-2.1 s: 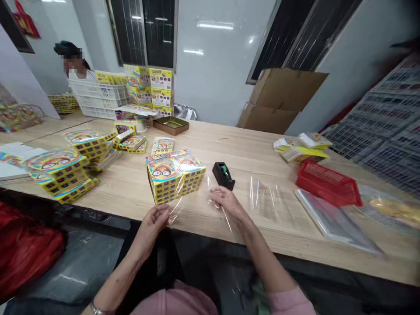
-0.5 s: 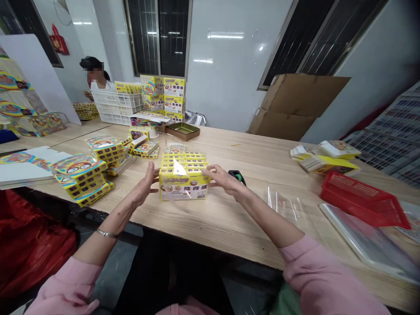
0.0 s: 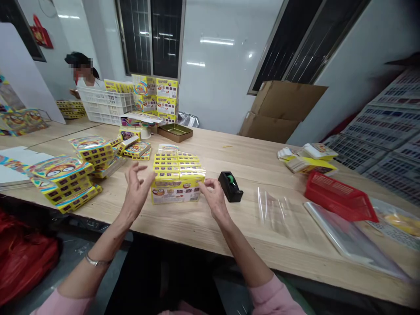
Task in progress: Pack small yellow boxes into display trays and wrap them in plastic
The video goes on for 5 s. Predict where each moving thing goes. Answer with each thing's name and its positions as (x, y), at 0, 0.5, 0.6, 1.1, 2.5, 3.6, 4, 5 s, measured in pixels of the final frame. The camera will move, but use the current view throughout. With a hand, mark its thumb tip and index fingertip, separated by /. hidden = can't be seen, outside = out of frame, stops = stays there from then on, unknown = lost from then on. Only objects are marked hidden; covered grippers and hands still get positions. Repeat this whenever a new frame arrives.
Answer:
clear plastic wrapping bag: (177, 186) (177, 193) (176, 199) (178, 186) (178, 185) (180, 181) (181, 182) (183, 182)
left hand: (157, 174)/(155, 167) (151, 184)/(142, 179) (159, 193)/(151, 190) (166, 205)/(160, 208) (197, 186)/(199, 186) (196, 178)/(197, 181) (193, 181)/(197, 177) (194, 185)/(193, 190)
right hand: (198, 182)/(205, 184) (194, 196)/(198, 183) (193, 202)/(196, 190) (198, 198)/(209, 186) (208, 186)/(206, 181) (199, 180)/(197, 185) (200, 179)/(197, 185) (198, 187)/(198, 189)

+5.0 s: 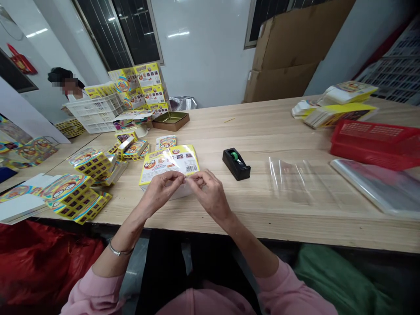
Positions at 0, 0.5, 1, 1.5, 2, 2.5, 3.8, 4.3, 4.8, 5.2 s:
clear plastic wrapping bag: (172, 177) (171, 176) (173, 175) (173, 176) (173, 178) (172, 177) (164, 180) (169, 185) stops
left hand: (184, 177)/(185, 182) (187, 182)/(189, 185) (184, 180)/(186, 184) (188, 182)/(190, 184) (192, 187)/(191, 180) (187, 182)/(189, 184) (190, 184)/(194, 193) (143, 181)/(132, 175) (142, 186)/(148, 192) (147, 196)/(151, 197)
right hand: (189, 178)/(190, 180) (192, 182)/(191, 190) (197, 181)/(197, 182) (195, 179)/(191, 182) (198, 187)/(195, 189) (194, 187)/(192, 192) (242, 242)/(245, 237) (191, 183)/(194, 188) (195, 182)/(196, 185) (197, 185)/(199, 188)

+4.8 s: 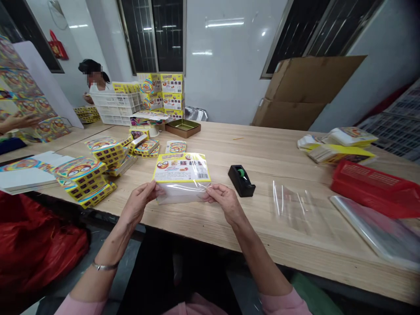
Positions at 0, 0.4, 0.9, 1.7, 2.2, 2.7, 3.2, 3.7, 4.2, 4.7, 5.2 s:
clear plastic wrapping bag: (182, 186) (183, 185) (182, 185) (182, 183) (182, 182) (182, 183) (182, 184) (182, 183) (181, 180) (180, 177) (181, 175)
left hand: (159, 180)/(160, 188) (160, 191)/(161, 194) (157, 195)/(156, 201) (161, 199)/(162, 204) (159, 196)/(159, 203) (163, 197)/(162, 199) (162, 197)/(162, 198) (163, 193)/(160, 192) (153, 192)/(146, 195) (168, 184)/(163, 181) (156, 161)/(165, 162)
right hand: (207, 187)/(206, 191) (208, 192)/(208, 195) (207, 196)/(208, 199) (210, 193)/(210, 197) (208, 192)/(208, 197) (206, 191)/(207, 195) (204, 190)/(207, 196) (203, 187)/(210, 186) (202, 185)/(205, 182) (199, 183)/(200, 176) (201, 162)/(196, 165)

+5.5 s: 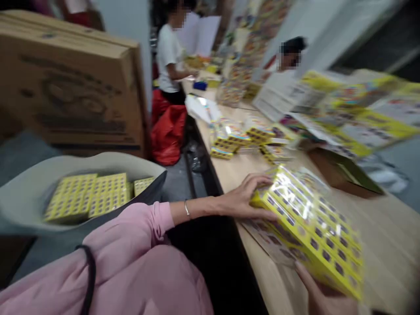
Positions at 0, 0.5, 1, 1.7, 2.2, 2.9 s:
yellow printed display box: (307, 232) (116, 159) (117, 171) (135, 181) (135, 184) (138, 194)
clear plastic wrapping bag: (307, 232) (116, 161) (117, 171) (135, 181) (135, 184) (138, 194)
left hand: (272, 225)/(270, 180) (84, 154)/(76, 132) (102, 165)/(106, 152) (123, 166)/(130, 162) (124, 171)/(131, 168) (130, 180)/(136, 177)
right hand: (293, 255)/(311, 249) (140, 173)/(164, 149) (125, 182)/(142, 170) (127, 200)/(145, 187) (121, 206)/(139, 194) (152, 192)/(155, 187)

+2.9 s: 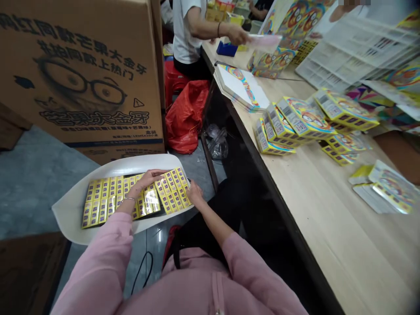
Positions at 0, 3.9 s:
right hand: (189, 189)/(190, 182) (188, 168)/(184, 168)

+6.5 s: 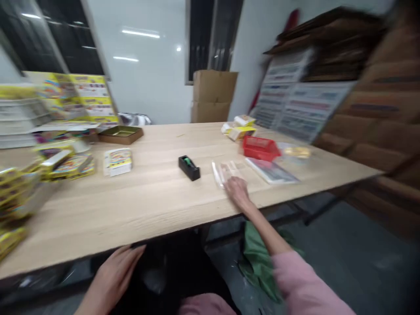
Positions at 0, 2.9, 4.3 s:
right hand: (227, 184)/(226, 185) outside (115, 246)/(80, 240)

